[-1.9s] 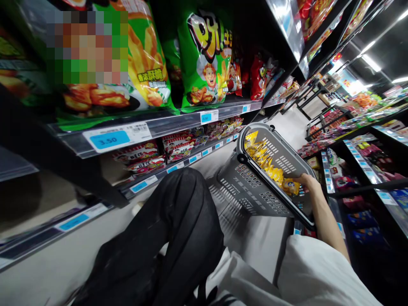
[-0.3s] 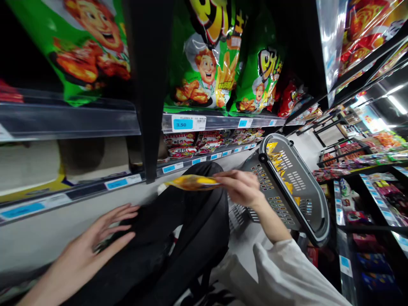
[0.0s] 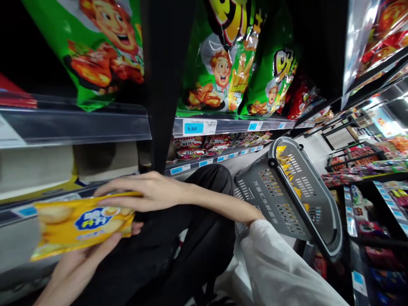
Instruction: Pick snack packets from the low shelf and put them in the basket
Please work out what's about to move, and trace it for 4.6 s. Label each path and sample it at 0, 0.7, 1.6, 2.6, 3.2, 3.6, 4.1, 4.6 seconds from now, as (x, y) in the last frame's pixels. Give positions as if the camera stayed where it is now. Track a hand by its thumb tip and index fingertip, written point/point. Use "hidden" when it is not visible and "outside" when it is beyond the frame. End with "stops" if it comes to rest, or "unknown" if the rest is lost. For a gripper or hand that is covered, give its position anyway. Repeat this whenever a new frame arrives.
small yellow snack packet: (86, 223) (113, 210) (120, 205) stops
right hand: (104, 201)/(94, 202) (123, 177)/(125, 193) (134, 175)/(132, 185) (130, 175)/(130, 186) (131, 175)/(131, 187) (129, 174)/(134, 184) (130, 174)/(130, 184) (130, 175)/(128, 185)

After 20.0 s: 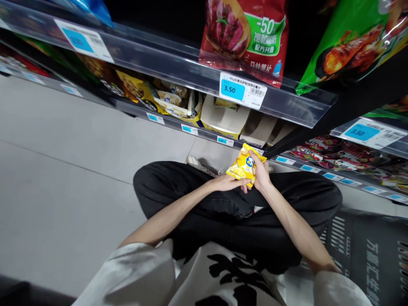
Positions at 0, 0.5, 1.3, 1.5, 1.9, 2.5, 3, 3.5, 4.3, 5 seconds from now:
small yellow snack packet: (246, 165) (246, 165) (251, 161) (250, 158) (237, 152) (242, 156) stops
left hand: (250, 181)/(246, 192) (250, 181)/(247, 192) (243, 171)/(241, 152) (240, 166)/(239, 146) (241, 161)/(242, 153) (244, 165)/(248, 160) stops
right hand: (249, 150)/(250, 152) (249, 151)/(250, 151) (257, 147)/(256, 151) (258, 148)/(257, 149) (256, 148)/(257, 145) (261, 148)/(257, 152) stops

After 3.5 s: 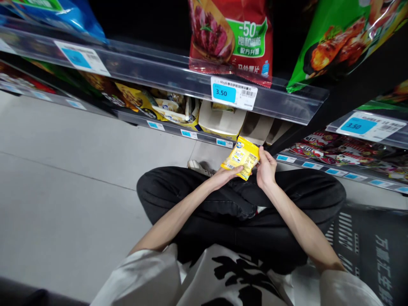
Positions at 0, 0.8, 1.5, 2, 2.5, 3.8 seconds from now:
left hand: (244, 167)/(248, 161) (244, 167)/(248, 162) (244, 167)/(247, 161) (243, 165)/(244, 157) (235, 166)/(242, 163) (230, 156)/(233, 147)
right hand: (260, 147)/(257, 153) (260, 147)/(257, 153) (259, 147)/(257, 154) (260, 148)/(263, 149) (254, 148)/(251, 151) (248, 155)/(242, 155)

